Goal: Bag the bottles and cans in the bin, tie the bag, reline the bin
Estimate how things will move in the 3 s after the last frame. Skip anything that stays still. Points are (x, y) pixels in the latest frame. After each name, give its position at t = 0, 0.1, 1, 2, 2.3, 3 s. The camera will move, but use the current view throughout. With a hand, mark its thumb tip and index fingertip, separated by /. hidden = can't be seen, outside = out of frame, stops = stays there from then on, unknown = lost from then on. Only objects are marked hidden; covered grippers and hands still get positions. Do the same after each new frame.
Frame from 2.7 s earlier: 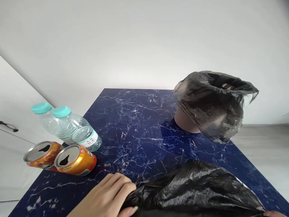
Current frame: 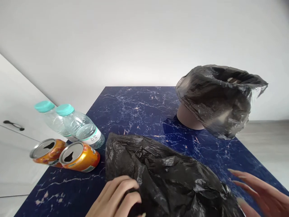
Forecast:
loose black plastic bag: hidden hidden (156, 175) (153, 159) (154, 159) (151, 151)

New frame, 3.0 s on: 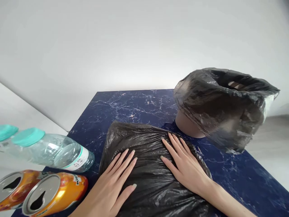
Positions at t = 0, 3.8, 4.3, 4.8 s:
loose black plastic bag: (151, 172) (145, 165) (146, 170) (142, 166)
right hand: (164, 159)/(163, 138) (185, 150)/(177, 151) (177, 153)/(183, 163) (177, 145)/(172, 146)

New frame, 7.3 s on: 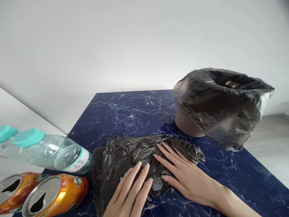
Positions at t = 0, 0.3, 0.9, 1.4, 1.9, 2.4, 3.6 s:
right hand: (164, 178)/(154, 155) (164, 184)/(151, 161) (168, 163)/(159, 145) (167, 161)/(161, 143) (169, 158)/(162, 141) (170, 158)/(162, 141) (160, 197)/(156, 195)

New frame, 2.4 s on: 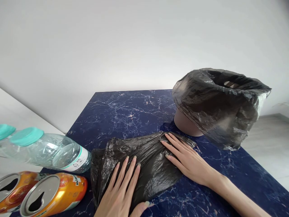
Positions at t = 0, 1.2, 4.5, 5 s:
loose black plastic bag: (142, 169) (145, 165) hidden (172, 182)
left hand: (145, 199)/(142, 167) (138, 175)/(147, 163) unknown
right hand: (168, 157)/(161, 141) (158, 196)/(155, 193) unknown

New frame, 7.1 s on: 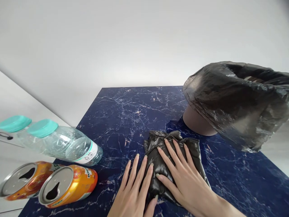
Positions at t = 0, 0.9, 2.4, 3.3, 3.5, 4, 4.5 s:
loose black plastic bag: (176, 168) (184, 169) (277, 187) (268, 195) stops
left hand: (149, 191)/(155, 167) (151, 193)/(154, 165) (152, 194)/(155, 166) (152, 192)/(155, 166) (152, 193)/(155, 167) (153, 198)/(156, 172) outside/(155, 191)
right hand: (159, 176)/(158, 147) (172, 176)/(167, 150) (264, 195)/(250, 168) (178, 195)/(171, 170) (170, 190)/(163, 164) (170, 191)/(160, 166) (170, 192)/(161, 167)

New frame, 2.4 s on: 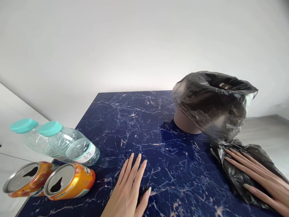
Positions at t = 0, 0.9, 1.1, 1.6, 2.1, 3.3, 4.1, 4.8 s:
loose black plastic bag: (248, 174) (242, 180) stops
small bin with black liner: (209, 105) (209, 105) (209, 105) (209, 105) (209, 105) (209, 105) (202, 112) outside
left hand: (146, 188)/(148, 162) (146, 186)/(148, 162) (146, 187)/(148, 163) (147, 192)/(149, 167) (145, 209)/(148, 183) outside/(132, 212) outside outside
right hand: (242, 183)/(229, 160) (168, 187)/(161, 163) (162, 183)/(155, 160) (162, 184)/(153, 162) (162, 185)/(154, 164) (191, 199)/(170, 179) (209, 99)/(209, 92) unknown

